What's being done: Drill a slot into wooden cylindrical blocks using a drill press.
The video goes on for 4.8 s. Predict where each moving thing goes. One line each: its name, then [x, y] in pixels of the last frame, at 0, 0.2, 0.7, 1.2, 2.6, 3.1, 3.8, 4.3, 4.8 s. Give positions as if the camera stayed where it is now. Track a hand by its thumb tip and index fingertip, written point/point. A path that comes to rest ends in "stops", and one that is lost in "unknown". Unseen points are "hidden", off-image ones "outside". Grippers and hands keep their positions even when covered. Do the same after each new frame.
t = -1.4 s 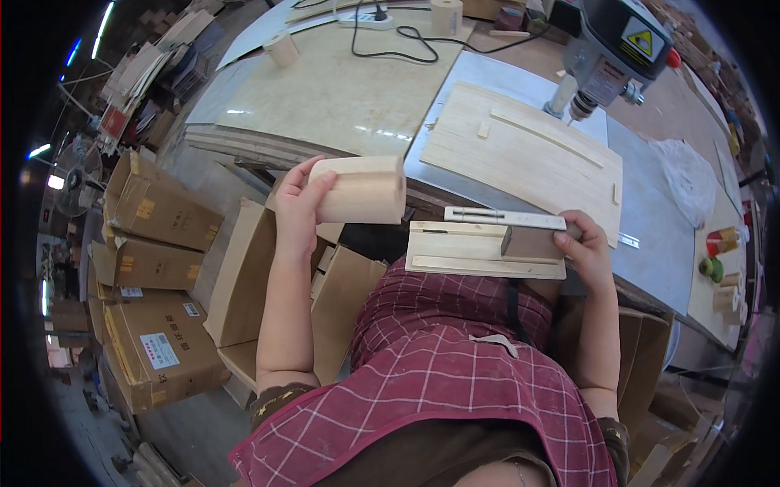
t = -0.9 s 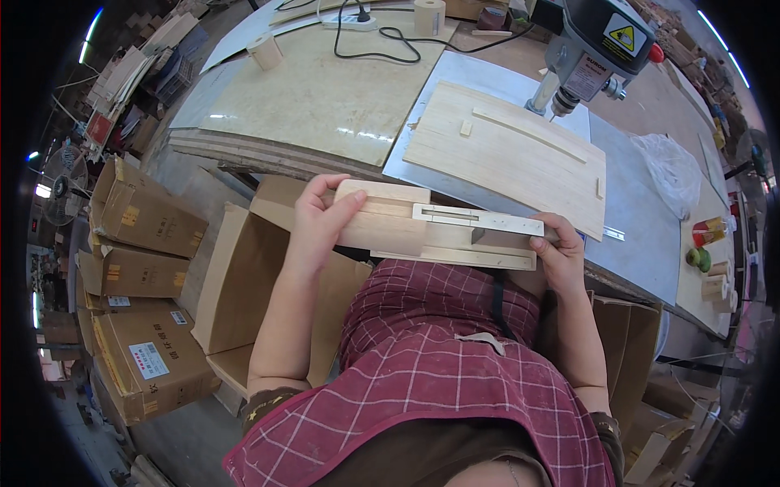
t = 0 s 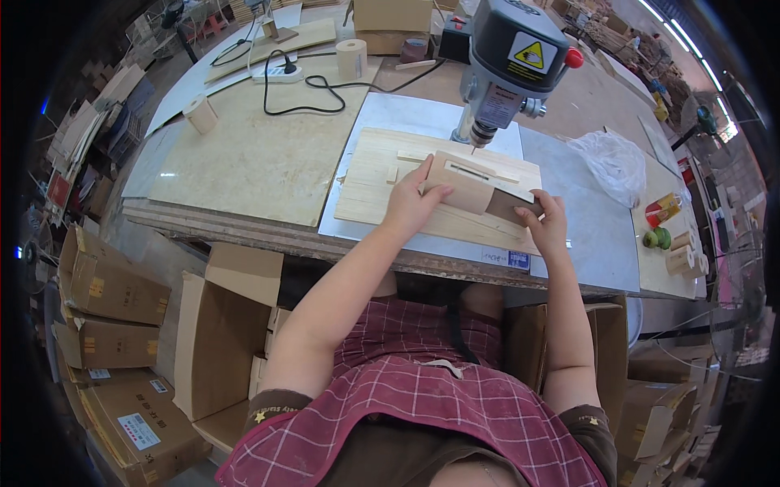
grooved wooden cylinder block: [461, 184] [468, 174] [453, 166] [448, 167] [447, 167] [446, 166] [467, 172] stops
wooden jig with slotted metal guide: [502, 207] [509, 195] [498, 185] [495, 185] [492, 184] [494, 184] [515, 191] [514, 191] [503, 189]
drill press feed lever with red knob: [565, 68] [565, 68] [565, 68] [565, 68] [541, 142] [555, 122] [559, 88] [571, 125] [547, 141]
left hand: [449, 192]/[428, 157] [462, 193]/[432, 150] [447, 189]/[416, 148] [441, 187]/[413, 151] [439, 187]/[414, 150] [438, 188]/[413, 152] [457, 191]/[432, 155] stops
right hand: [519, 209]/[531, 193] [522, 195]/[531, 181] [509, 185]/[519, 169] [605, 48]/[606, 46] [526, 162]/[528, 162] [550, 128]/[556, 142] [564, 39]/[562, 53] [557, 114]/[563, 129] [528, 160]/[530, 163]

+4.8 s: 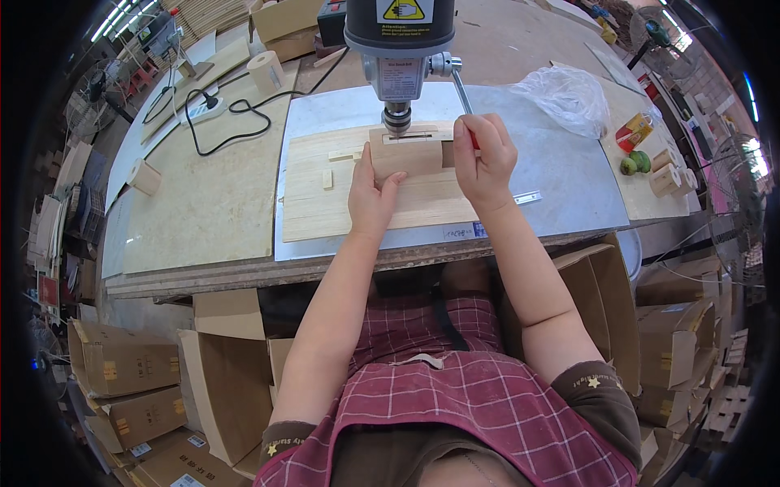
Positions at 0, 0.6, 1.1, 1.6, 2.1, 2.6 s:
grooved wooden cylinder block: [406, 153] [406, 153] [407, 152] [401, 167] [284, 303] [216, 369]
wooden jig with slotted metal guide: [448, 158] [449, 158] [463, 157] [458, 172] [393, 290] [345, 270]
drill press feed lever with red knob: [463, 100] [463, 94] [463, 31] [460, 18] [460, 18] hidden
left hand: [402, 175]/[365, 145] [401, 175]/[365, 145] [401, 175]/[367, 144] [384, 197]/[355, 152] [272, 323]/[239, 281] [215, 379]/[214, 365]
right hand: [457, 124]/[460, 127] [457, 122]/[465, 124] outside [469, 166]/[472, 153] [430, 252]/[427, 243] [382, 237]/[379, 224]

